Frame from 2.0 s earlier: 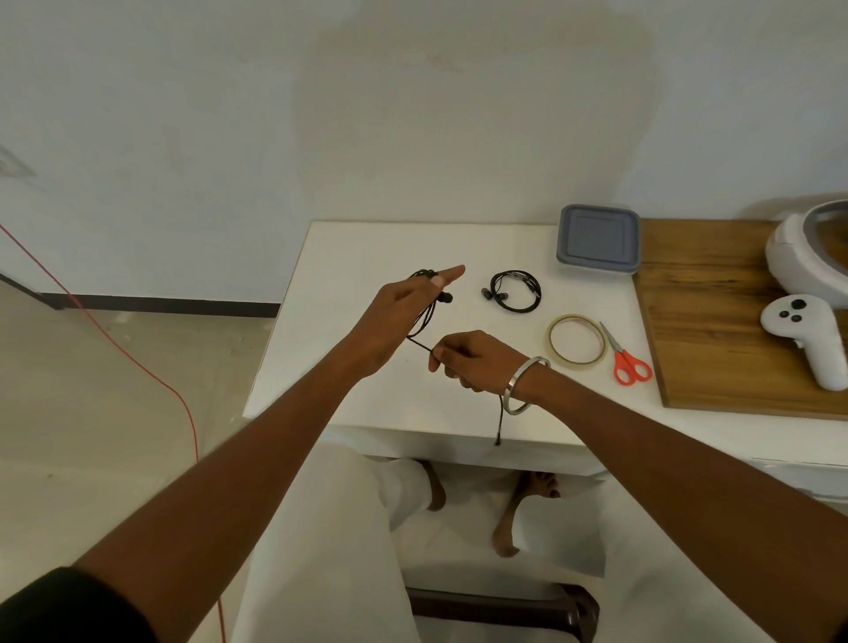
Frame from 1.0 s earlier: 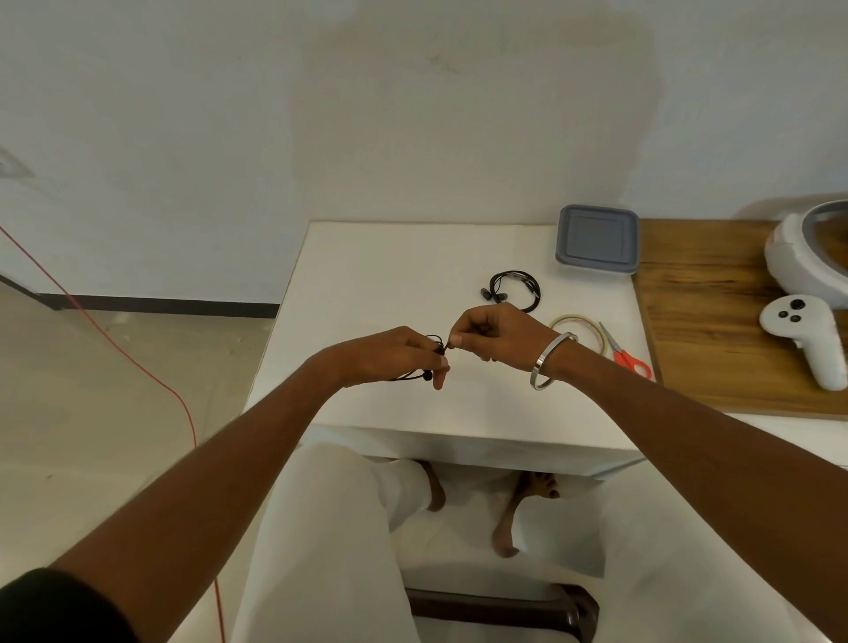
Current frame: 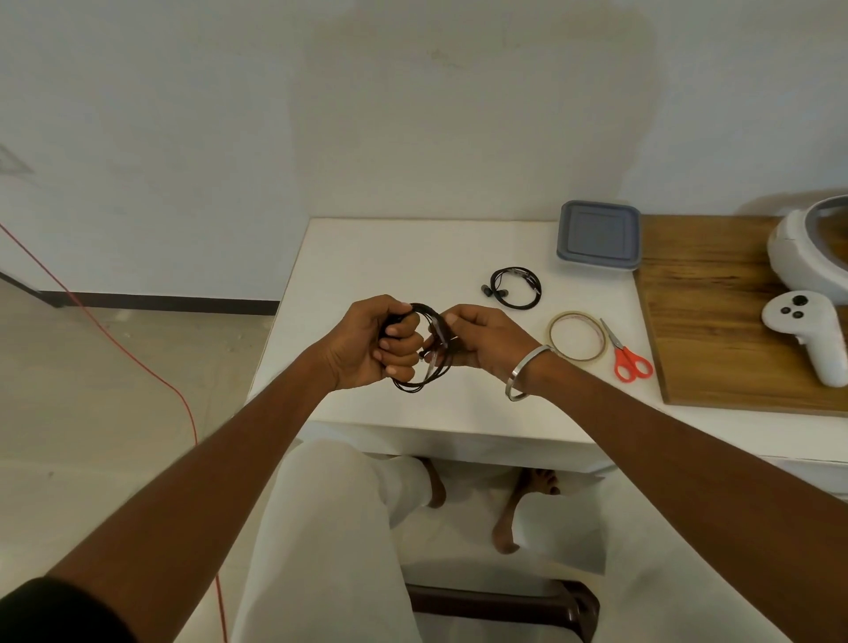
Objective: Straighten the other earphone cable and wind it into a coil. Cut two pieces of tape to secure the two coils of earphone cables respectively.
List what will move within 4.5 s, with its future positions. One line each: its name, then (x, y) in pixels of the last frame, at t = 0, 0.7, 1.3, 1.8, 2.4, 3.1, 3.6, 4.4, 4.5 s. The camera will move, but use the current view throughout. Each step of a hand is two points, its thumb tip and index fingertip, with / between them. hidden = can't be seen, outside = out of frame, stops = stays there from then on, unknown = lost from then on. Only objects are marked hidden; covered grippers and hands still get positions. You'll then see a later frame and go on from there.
black wired earphones: (417, 347) (414, 334) (420, 326) (409, 316) (409, 315) (408, 317) (408, 316) (384, 311) (384, 311)
left hand: (407, 314)/(388, 334) (404, 306)/(396, 325) (397, 300)/(402, 310) (385, 293)/(377, 299) (397, 303)/(389, 279) (383, 297)/(386, 290) (398, 297)/(389, 274) (432, 291)/(426, 260) (445, 291)/(438, 259)
right hand: (444, 316)/(431, 329) (438, 330)/(426, 318) (448, 313)/(434, 299) (430, 298)/(422, 289) (418, 305)/(419, 283) (418, 311)/(419, 279) (409, 300)/(416, 275) (470, 293)/(472, 265) (485, 293)/(487, 266)

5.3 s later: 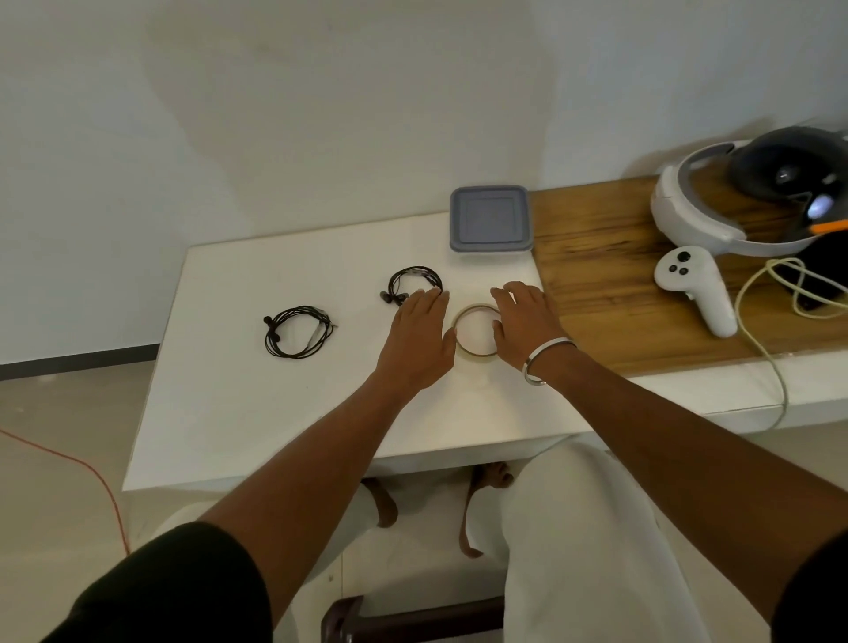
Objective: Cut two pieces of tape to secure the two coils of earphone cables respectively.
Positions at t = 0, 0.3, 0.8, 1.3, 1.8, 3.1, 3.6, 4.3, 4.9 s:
roll of clear tape: (478, 331) (482, 332) (480, 332) (482, 329) (482, 335) (455, 334) (441, 334) (449, 344) (449, 356)
left hand: (450, 329)/(443, 292) (461, 327)/(455, 302) (457, 324)/(453, 304) (458, 324)/(456, 306) (468, 311)/(465, 308) (446, 304)/(454, 292) (457, 314)/(454, 291) (447, 312)/(447, 284) (447, 321)/(443, 283)
right hand: (498, 321)/(494, 289) (507, 324)/(502, 303) (500, 323)/(498, 300) (505, 312)/(503, 296) (501, 313)/(495, 298) (467, 314)/(462, 303) (460, 322)/(457, 302) (456, 334)/(453, 334) (451, 361)/(452, 367)

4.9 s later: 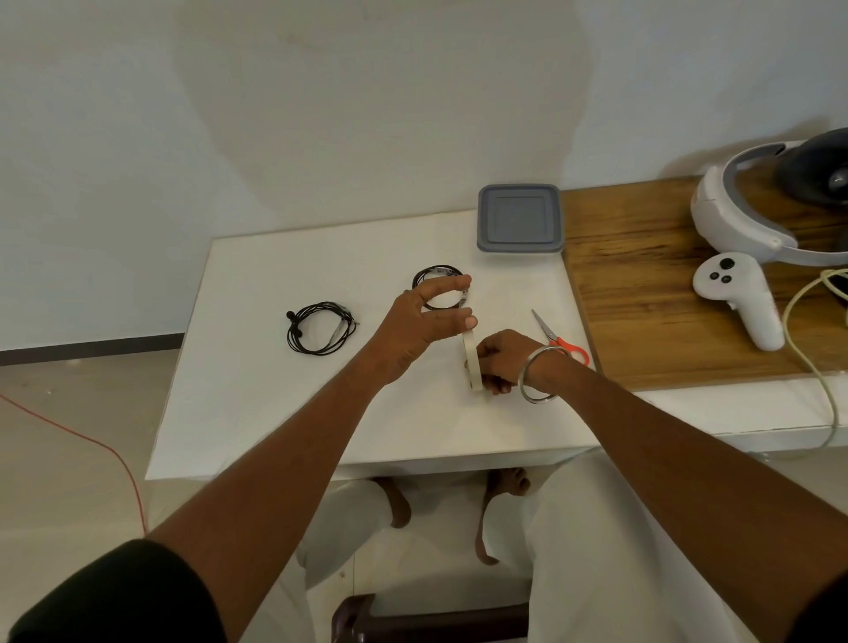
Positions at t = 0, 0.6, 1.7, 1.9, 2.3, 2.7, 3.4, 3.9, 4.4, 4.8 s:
roll of clear tape: (473, 359) (470, 362) (473, 361) (474, 362) (475, 363) (480, 365) (484, 369) (462, 361) (444, 366) (447, 372)
orange-handled scissors: (560, 342) (560, 342) (560, 342) (554, 339) (544, 332) (566, 348) (570, 346) (517, 352) (509, 356) (507, 357)
left hand: (474, 324)/(470, 284) (476, 336)/(468, 287) (468, 322)/(459, 288) (467, 324)/(461, 291) (471, 325)/(466, 291) (484, 327)/(482, 290) (491, 329)/(494, 291) (470, 326)/(481, 289) (459, 333)/(479, 298) (462, 338)/(485, 303)
right hand: (475, 365)/(475, 370) (473, 330)/(470, 330) (501, 333)/(488, 316) (531, 321)/(542, 308) (548, 343)/(562, 324) (558, 340)/(583, 330) (552, 339)/(568, 349) (515, 357)/(516, 361) (494, 369)/(508, 375) (496, 371)/(510, 374)

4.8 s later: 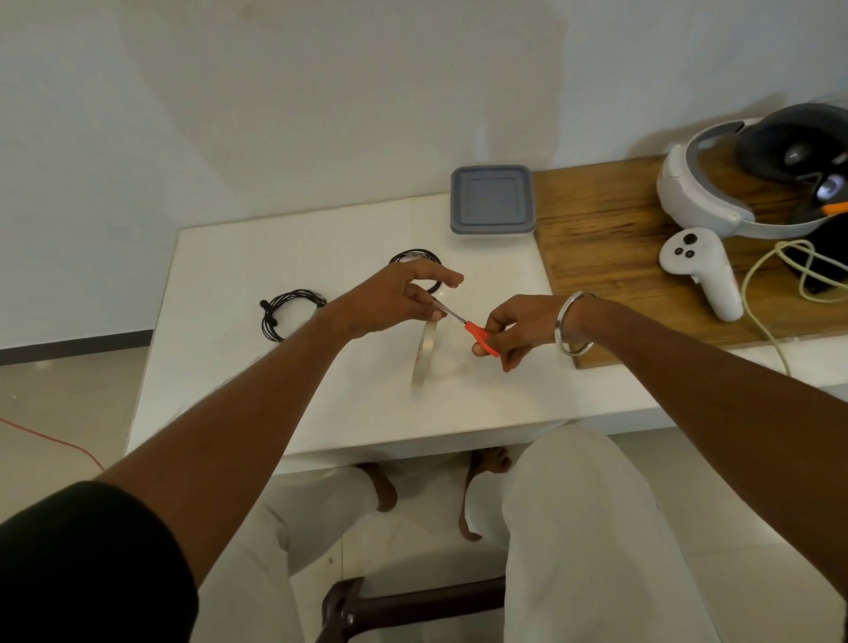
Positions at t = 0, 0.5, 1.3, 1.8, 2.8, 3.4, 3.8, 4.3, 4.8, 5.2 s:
roll of clear tape: (424, 354) (424, 356) (465, 354) (465, 354) (475, 365) (478, 359) (470, 347) (468, 344) (475, 349) (476, 362)
orange-handled scissors: (474, 330) (478, 325) (507, 329) stops
small piece of clear tape: hidden hidden hidden hidden hidden hidden hidden (425, 293) (417, 288) (387, 270)
left hand: (437, 320)/(459, 283) (440, 322)/(458, 280) (464, 319)/(469, 272) (459, 319)/(453, 275) (462, 335)/(463, 316) (460, 334)/(461, 318) (461, 318)/(453, 303) (427, 309)/(427, 290) (410, 311)/(419, 284) (379, 308)/(386, 257)
right hand: (471, 350)/(486, 353) (477, 342)/(499, 342) (512, 328)/(517, 312) (473, 331)/(476, 332) (487, 344)/(481, 334) (489, 341)/(482, 328) (491, 341)/(486, 325) (499, 366)/(492, 353) (495, 369)/(480, 350) (425, 276)/(424, 269)

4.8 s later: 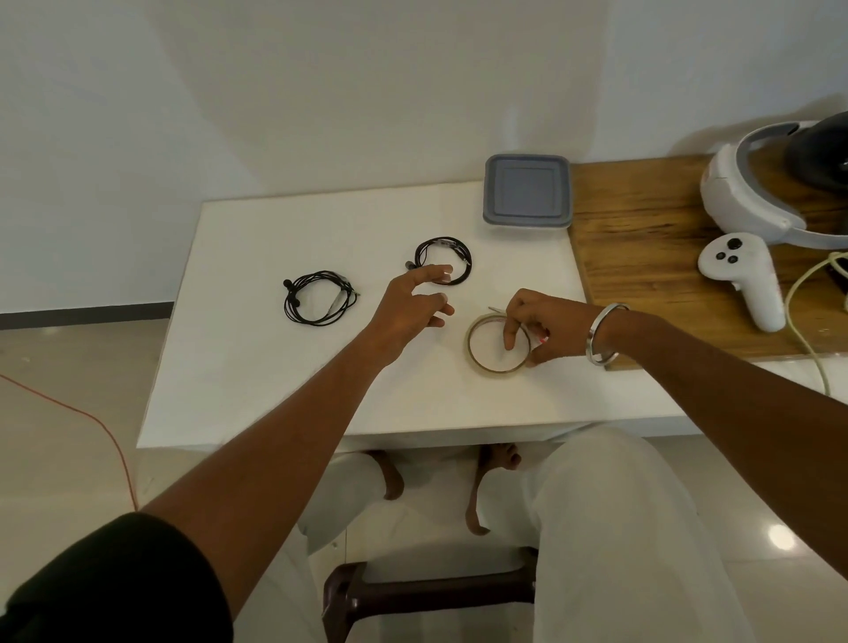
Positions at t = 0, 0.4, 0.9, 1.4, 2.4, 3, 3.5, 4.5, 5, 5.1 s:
black wired earphones: (319, 297) (319, 297) (319, 297) (319, 297) (322, 298) (325, 300) (324, 299) (343, 326) (351, 328) (353, 329)
small piece of clear tape: (447, 277) (419, 256) (362, 265) (337, 274) (359, 270) (357, 275) (337, 290) (377, 283) stops
left hand: (438, 300)/(449, 273) (408, 295)/(418, 243) (342, 268)/(351, 243) (329, 281)/(319, 245) (335, 327)/(318, 305) (304, 349)/(310, 340) (322, 309)/(332, 312) (344, 346)/(358, 341) (339, 313)/(334, 293) (340, 312)/(333, 302)
right hand: (522, 365)/(508, 345) (457, 265)/(456, 258) (372, 260)/(370, 262) (334, 273)/(339, 266) (359, 266)/(360, 272) (358, 271)/(358, 277) (340, 286)/(338, 290) (377, 277)/(379, 282) stops

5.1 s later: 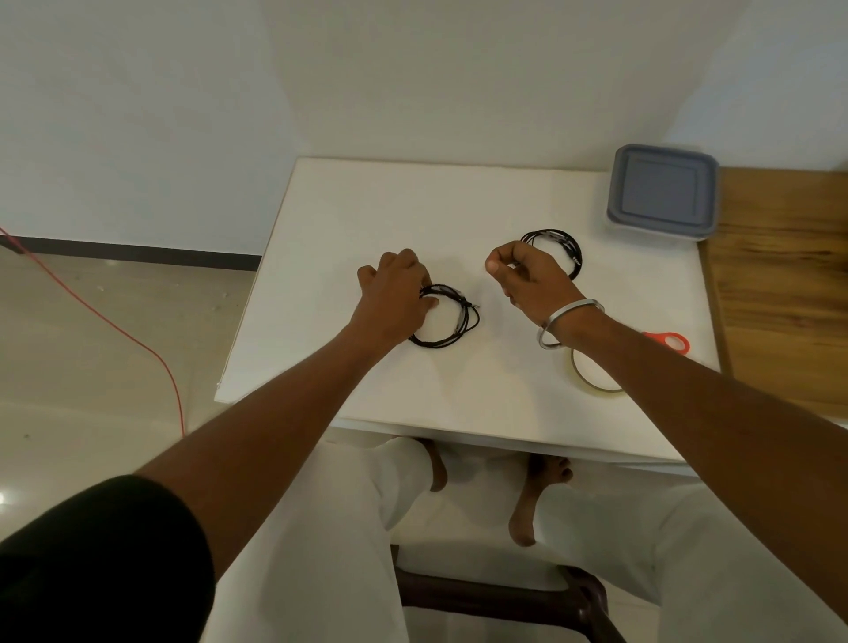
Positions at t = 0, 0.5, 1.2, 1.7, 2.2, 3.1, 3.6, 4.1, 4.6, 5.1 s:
black wired earphones: (443, 316) (441, 315) (448, 322) (456, 319) (456, 318) (467, 325) stops
small piece of clear tape: (488, 266) (475, 270) (466, 283) (478, 283) (478, 280) (473, 288) (468, 291) stops
left hand: (432, 295)/(425, 282) (410, 287)/(423, 287) (463, 297)/(455, 301) (462, 291)/(466, 292) (455, 283)/(474, 264) (464, 285)/(472, 260) (462, 288)/(463, 264) (458, 289)/(461, 277) (459, 287)/(464, 287) (464, 288)/(463, 288)
right hand: (489, 260)/(488, 267) (474, 266)/(470, 269) (467, 278)/(465, 285) (480, 276)/(479, 285) (482, 272)/(482, 278) (480, 276)/(481, 279) (476, 281)/(477, 280) (472, 292)/(468, 297) (472, 300)/(469, 292) (474, 298)/(479, 298)

